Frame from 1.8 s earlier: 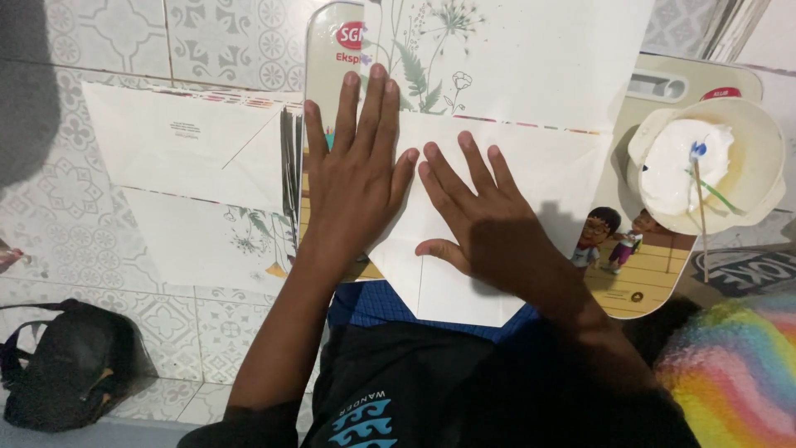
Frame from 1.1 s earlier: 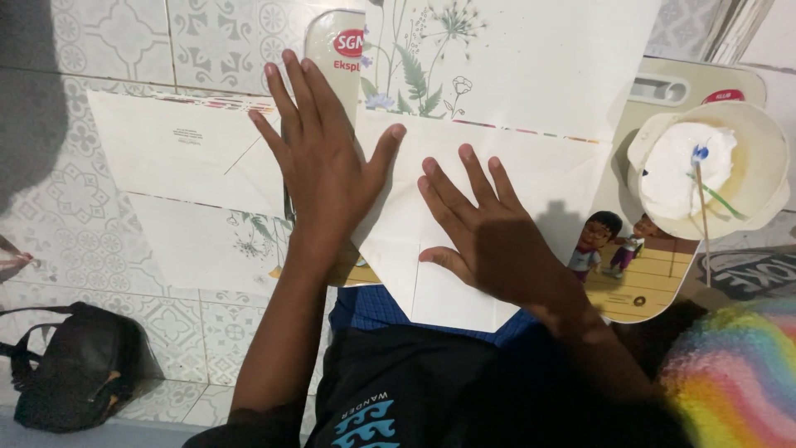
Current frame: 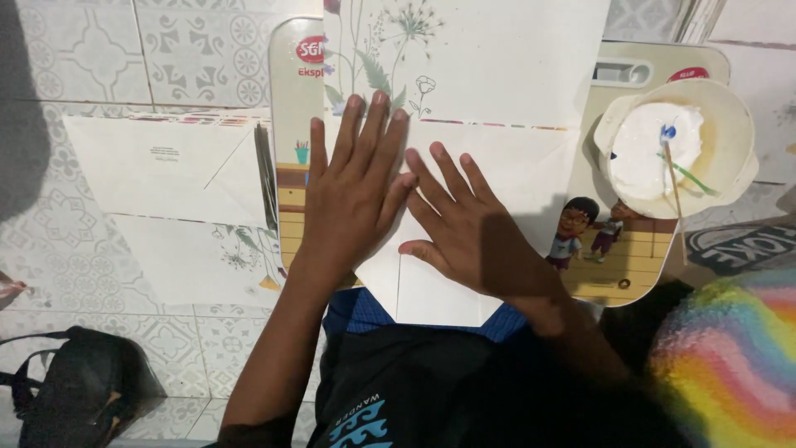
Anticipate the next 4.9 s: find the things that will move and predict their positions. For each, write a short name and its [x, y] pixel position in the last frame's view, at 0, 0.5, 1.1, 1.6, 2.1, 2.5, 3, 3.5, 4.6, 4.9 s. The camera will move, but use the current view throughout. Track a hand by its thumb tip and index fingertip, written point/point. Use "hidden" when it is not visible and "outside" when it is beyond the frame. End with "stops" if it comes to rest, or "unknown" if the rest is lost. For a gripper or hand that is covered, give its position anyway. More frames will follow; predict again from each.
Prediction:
left hand: [415, 173]/[401, 114] [415, 173]/[407, 110] [472, 181]/[474, 120] [446, 186]/[504, 153] [487, 231]/[497, 202] [476, 213]/[492, 196] [485, 231]/[494, 202] [484, 196]/[493, 133] [485, 188]/[496, 125] [482, 181]/[496, 124]
right hand: [403, 249]/[403, 180] [473, 199]/[532, 127] [423, 269]/[473, 186] [472, 222]/[547, 147] [467, 229]/[542, 149] [430, 267]/[502, 185] [454, 220]/[536, 152] [446, 227]/[525, 153] [440, 215]/[528, 151] [403, 271]/[476, 186]

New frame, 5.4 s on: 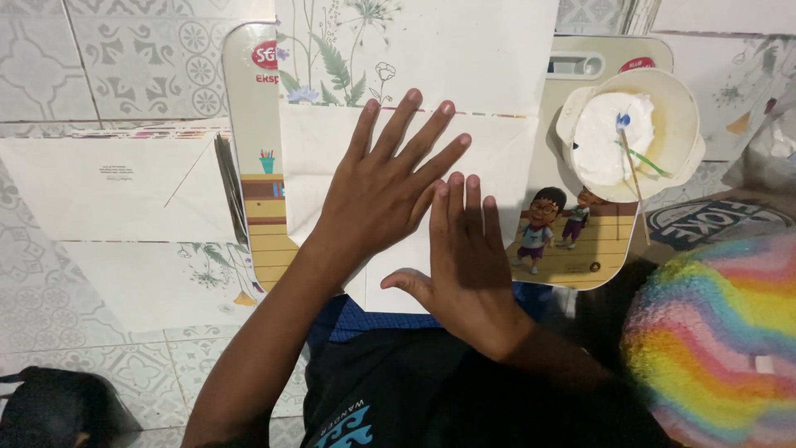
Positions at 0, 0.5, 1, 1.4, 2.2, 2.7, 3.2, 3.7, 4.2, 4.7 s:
left hand: [448, 182]/[465, 135] [449, 188]/[463, 134] [417, 179]/[407, 113] [375, 177]/[352, 114] [354, 162]/[294, 95] [336, 153]/[307, 97] [427, 177]/[427, 116] [431, 175]/[426, 110] stops
right hand: [382, 280]/[442, 191] [432, 198]/[508, 126] [407, 212]/[457, 134] [394, 203]/[458, 126] [396, 202]/[456, 124] [419, 219]/[483, 134] [422, 236]/[479, 152] [383, 276]/[439, 192] [420, 192]/[506, 124] [386, 239]/[458, 164]

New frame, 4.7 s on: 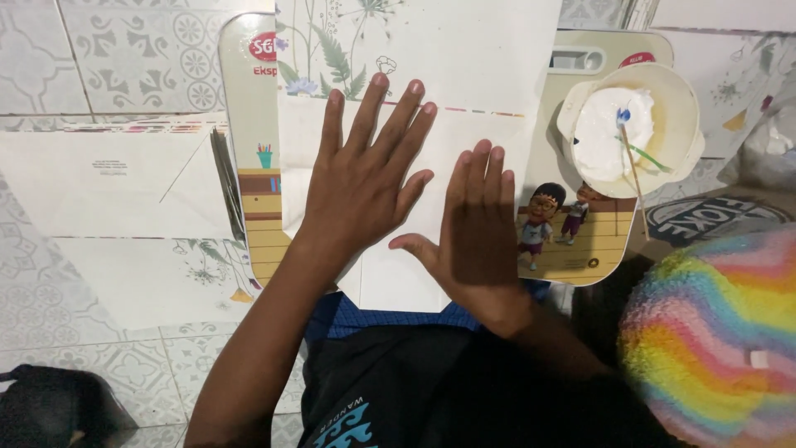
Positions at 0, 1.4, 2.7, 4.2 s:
white floral paper bag: [409, 123] [406, 125] [398, 110] [417, 68]
left hand: [432, 169]/[429, 104] [351, 149]/[322, 87] [334, 142]/[319, 86] [433, 181]/[437, 124]
right hand: [388, 235]/[461, 160] [365, 273]/[415, 186] [409, 312]/[420, 221] [528, 268]/[508, 222]

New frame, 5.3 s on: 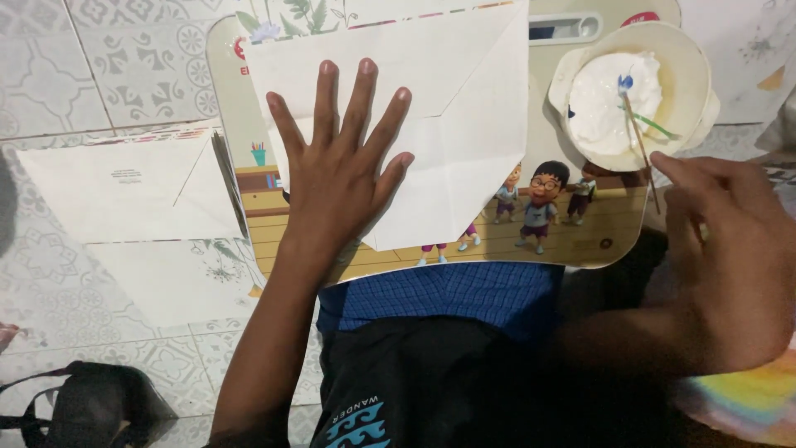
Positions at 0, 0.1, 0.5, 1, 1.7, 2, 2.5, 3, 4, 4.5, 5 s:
white floral paper bag: [396, 60] [395, 59] [399, 61] [391, 64] [396, 66] [397, 67] [400, 75] [401, 74] [400, 74] [402, 86] [411, 96]
blue-tipped wooden glue stick: [642, 146] [642, 146] [642, 146] [642, 146] [641, 149] [635, 150] [675, 142] [670, 131] [657, 145] [697, 155] [490, 255]
left hand: [415, 152]/[406, 90] [414, 152]/[405, 91] [417, 156]/[407, 94] [410, 154]/[402, 93] [414, 149]/[409, 88] [414, 150]/[386, 81] [380, 149]/[391, 101] [392, 158]/[392, 99] [404, 154]/[395, 89] stops
right hand: [586, 316]/[657, 174] [588, 312]/[662, 170] [408, 193]/[430, 114] [407, 180]/[447, 96] [676, 217]/[661, 161] [644, 210]/[635, 161] [667, 161]/[685, 133] [676, 144]/[692, 141] [667, 144]/[688, 144] [695, 163]/[712, 150] [491, 266]/[493, 259]

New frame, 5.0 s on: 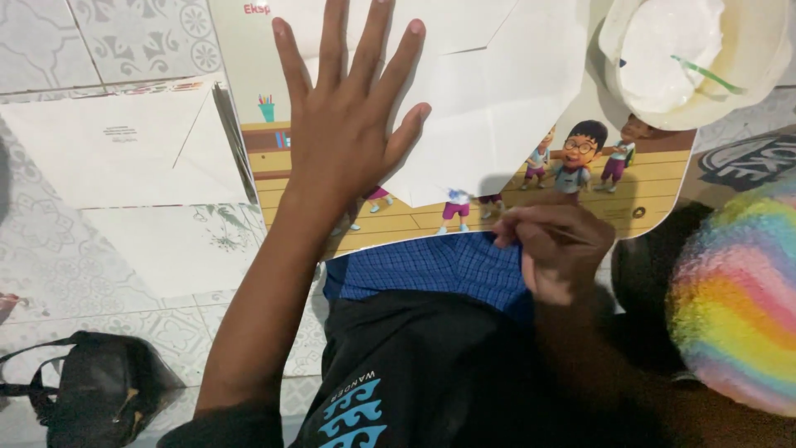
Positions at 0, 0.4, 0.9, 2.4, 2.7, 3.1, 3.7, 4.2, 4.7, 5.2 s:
white floral paper bag: [433, 27] [437, 39] [438, 42] [445, 43] stops
blue-tipped wooden glue stick: [516, 218] [482, 220] [476, 231] [459, 241] [458, 239] [480, 238] [471, 238] [469, 246] [458, 242] [468, 242]
right hand: [518, 228]/[522, 220] [476, 227]/[487, 220] [460, 231]/[472, 218] [454, 238]/[455, 232] [456, 232]/[456, 228] [476, 228]/[473, 224] [465, 223]/[464, 215] [468, 230]/[461, 227] [460, 229]/[453, 222] [469, 228]/[461, 221]

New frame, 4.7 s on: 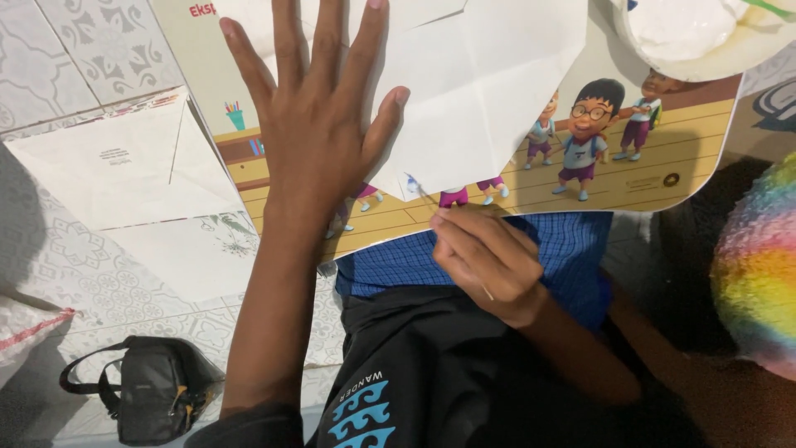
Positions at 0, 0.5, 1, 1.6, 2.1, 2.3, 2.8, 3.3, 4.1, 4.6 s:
blue-tipped wooden glue stick: [451, 236] [462, 235] [454, 240] [454, 239] [457, 238] [484, 233] [480, 229] [479, 231] [461, 232] [468, 229]
right hand: [451, 222]/[439, 217] [462, 220]/[448, 215] [448, 227]/[440, 220] [448, 226]/[442, 221] [452, 221]/[444, 217] [482, 213]/[473, 209] [483, 211]/[469, 207] [478, 210]/[468, 208] [462, 216]/[447, 207] [464, 214]/[457, 207]

